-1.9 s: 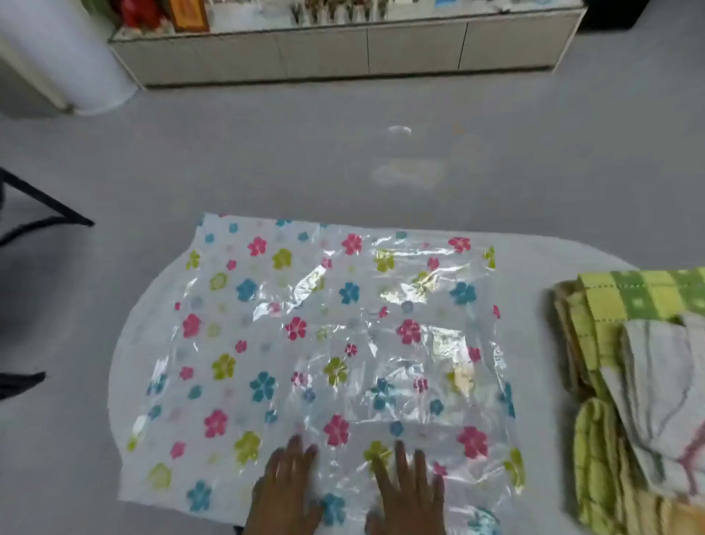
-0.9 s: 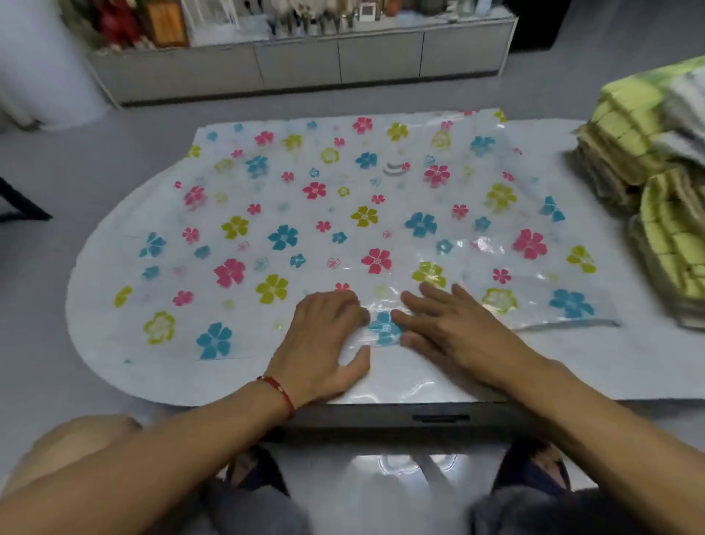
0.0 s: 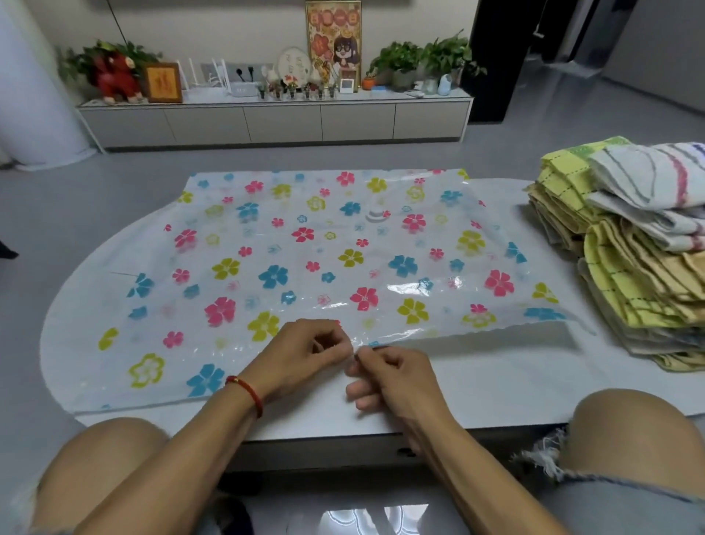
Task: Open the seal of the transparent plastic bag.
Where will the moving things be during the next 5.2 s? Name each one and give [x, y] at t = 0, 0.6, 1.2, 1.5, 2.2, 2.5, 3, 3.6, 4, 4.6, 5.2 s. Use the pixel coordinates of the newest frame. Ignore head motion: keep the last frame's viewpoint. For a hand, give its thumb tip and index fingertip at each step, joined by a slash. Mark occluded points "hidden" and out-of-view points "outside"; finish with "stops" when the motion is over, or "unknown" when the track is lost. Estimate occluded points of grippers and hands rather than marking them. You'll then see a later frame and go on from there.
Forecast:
clear plastic bag with flower print: [328, 263] [327, 261] [327, 263] [326, 262] [322, 258] [326, 261] [323, 262] [315, 269] [316, 269] [316, 276] [318, 276]
left hand: [353, 344]/[352, 354] [349, 348]/[350, 350] [342, 340]/[341, 348] [345, 340]/[341, 348] [316, 312]/[330, 309] [345, 349]/[360, 333] [360, 370]/[352, 301] [364, 379]/[343, 292] [362, 379]/[335, 285] [359, 378]/[324, 283] [357, 376]/[331, 287]
right hand: [360, 347]/[352, 366] [361, 353]/[352, 366] [363, 361]/[355, 375] [358, 347]/[352, 368] [360, 369]/[352, 384] [365, 365]/[355, 382] [362, 366]/[345, 351] [424, 351]/[408, 322] [450, 375]/[472, 345] [504, 375]/[529, 352] [553, 374]/[561, 330]

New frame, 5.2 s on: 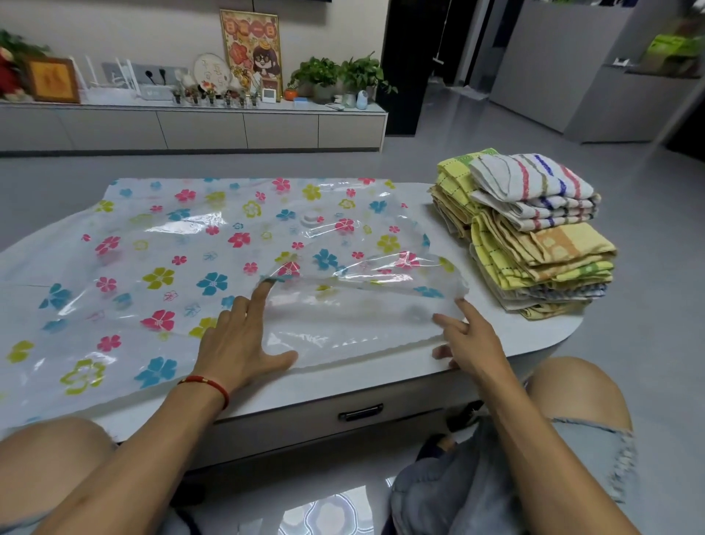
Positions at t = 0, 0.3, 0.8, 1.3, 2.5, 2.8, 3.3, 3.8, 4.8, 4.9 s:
clear plastic bag with flower print: [253, 267] [258, 270] [268, 265] [266, 259] [269, 260] [263, 263] [262, 266] [271, 269] [275, 260] [277, 258]
left hand: [296, 352]/[267, 276] [261, 332]/[280, 297] [236, 330]/[228, 349] [225, 351]/[210, 355] [131, 302]/[132, 320] [151, 343]/[140, 363] [11, 279]/[24, 300] [187, 316]/[229, 310] [301, 237]/[291, 177] [310, 227]/[297, 170]
right hand: [451, 328]/[455, 295] [354, 355]/[346, 326] [279, 374]/[273, 359] [236, 364]/[232, 362] [188, 374]/[192, 370] [167, 372]/[170, 386] [201, 417]/[197, 413] [302, 337]/[304, 314] [347, 302]/[347, 283] [398, 252]/[393, 244]

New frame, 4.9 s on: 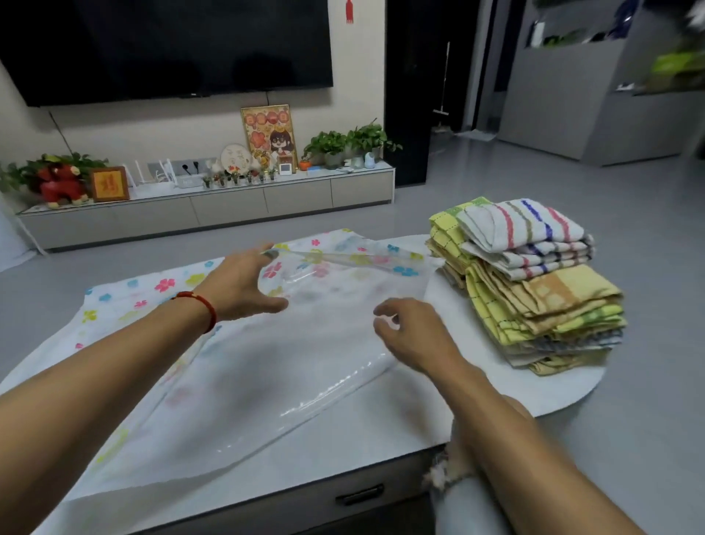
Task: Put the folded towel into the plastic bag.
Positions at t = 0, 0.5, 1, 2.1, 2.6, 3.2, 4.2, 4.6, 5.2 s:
clear plastic bag with flower print: [259, 336] [267, 317] [261, 321] [252, 326] [267, 330] [279, 318] [248, 346] [239, 327] [245, 328]
white towel with red and blue stripes: [520, 224] [500, 226] [523, 219] [342, 278] stops
white towel with red and blue stripes: [532, 259] [532, 259] [532, 259] [532, 259] [532, 259] [505, 243] [337, 320] [263, 276] [272, 296]
left hand: [288, 304]/[276, 251] [308, 279]/[292, 236] [304, 278]/[288, 235] [301, 278]/[295, 247] [317, 284]/[315, 246] [324, 261]/[319, 224] [237, 347]/[242, 311] [236, 277]/[228, 250] [239, 285]/[234, 248]
right hand: [377, 319]/[374, 310] [531, 228]/[534, 220] [524, 185]/[507, 180] [354, 283]/[359, 271] [398, 311]/[387, 314] [544, 238]/[531, 227] [354, 294]/[331, 284] [267, 287]/[271, 262] [262, 309]/[278, 296]

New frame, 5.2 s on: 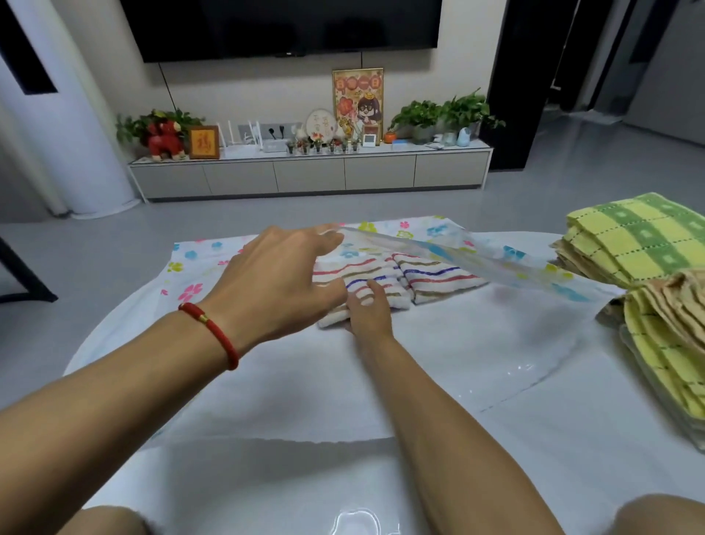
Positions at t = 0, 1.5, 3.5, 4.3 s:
clear plastic bag with flower print: [347, 331] [367, 338] [355, 338] [357, 349]
white towel with red and blue stripes: [358, 281] [355, 304] stops
yellow towel with orange lettering: [677, 309] outside [247, 319] [285, 332]
green and yellow checked towel: [666, 364] [666, 364] [666, 364] outside
left hand: [348, 275]/[343, 225] [401, 294]/[394, 248] [238, 353]/[252, 311] [454, 366]/[458, 310]
right hand: [349, 296]/[366, 283] outside [238, 359]/[237, 325] outside

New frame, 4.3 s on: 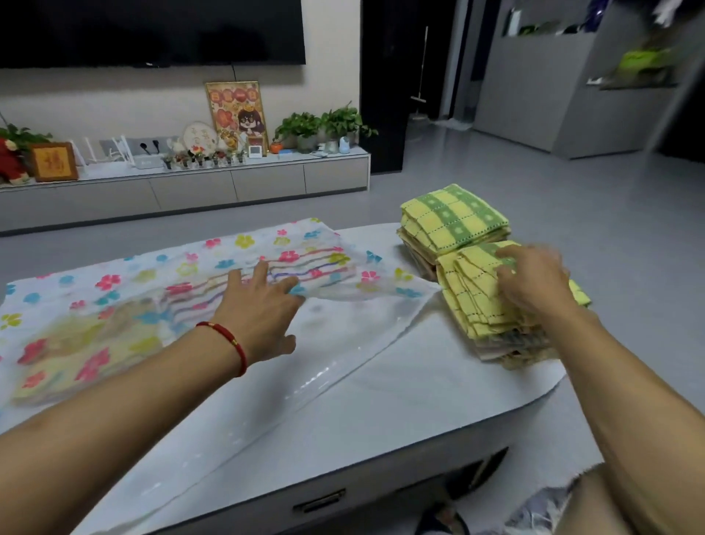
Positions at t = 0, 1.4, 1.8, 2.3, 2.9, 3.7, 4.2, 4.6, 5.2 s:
clear plastic bag with flower print: [209, 342] [205, 329] [213, 319] [215, 331] [217, 339] [198, 348] [188, 335] [186, 317] [174, 328]
green and yellow checked towel: [501, 287] [265, 310] [307, 260] stops
yellow towel with orange lettering: hidden [492, 286] [492, 286] [492, 286] [501, 288] [339, 321] [242, 331] [206, 298] [220, 304]
left hand: [298, 338]/[302, 292] [270, 218]/[257, 181] [273, 214]/[258, 180] [292, 257]/[297, 210] [294, 272]/[298, 212] [263, 286]/[268, 229] [168, 286]/[159, 218] [158, 267]/[151, 198] [177, 275]/[172, 214]
right hand: [504, 268]/[499, 254] [275, 292]/[252, 273] [311, 267]/[321, 249] [348, 296]/[344, 301] [527, 281]/[525, 267] [336, 298]/[321, 268] [230, 307]/[215, 286] [218, 302]/[229, 285] [250, 318]/[240, 313]

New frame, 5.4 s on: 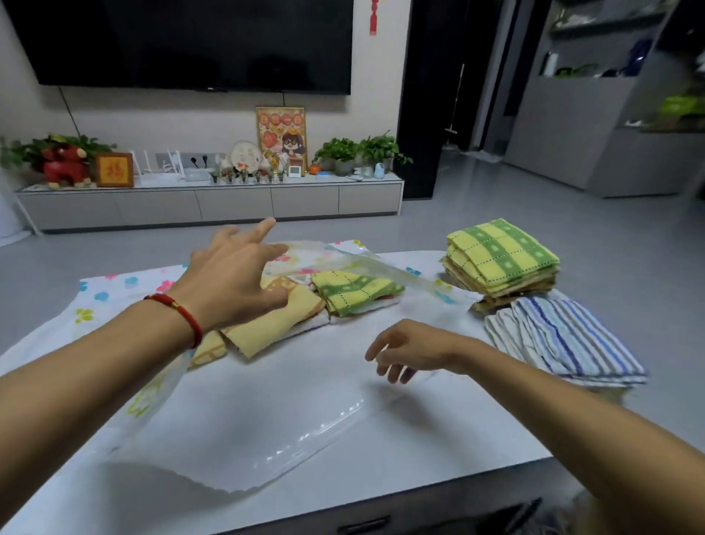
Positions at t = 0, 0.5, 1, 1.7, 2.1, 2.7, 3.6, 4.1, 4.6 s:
clear plastic bag with flower print: [259, 342] [280, 347] [281, 352] [251, 346] [258, 325] [264, 328] [284, 350] [298, 356] [289, 351]
blue striped towel: [573, 340] [558, 338] [577, 344] [271, 344] [171, 309] [172, 325] [182, 337] hidden hidden
white towel with pastel stripes: [507, 334] [507, 334] [507, 334] [507, 334] [507, 334] [507, 334] [543, 344] [558, 345] [408, 371]
left hand: [291, 291]/[290, 241] [323, 301]/[320, 253] [290, 309]/[291, 268] [164, 373]/[173, 299] [152, 339]/[163, 276] [159, 345]/[163, 286] [363, 341]/[367, 304] [364, 295]/[365, 246] [370, 283]/[357, 247]
right hand: [384, 358]/[373, 362] [586, 339]/[584, 323] [556, 328]/[539, 305] [286, 312]/[268, 284] [176, 308]/[196, 290] [145, 334]/[156, 331] [578, 336]/[567, 324] [563, 338]/[569, 302] [420, 343]/[401, 328]

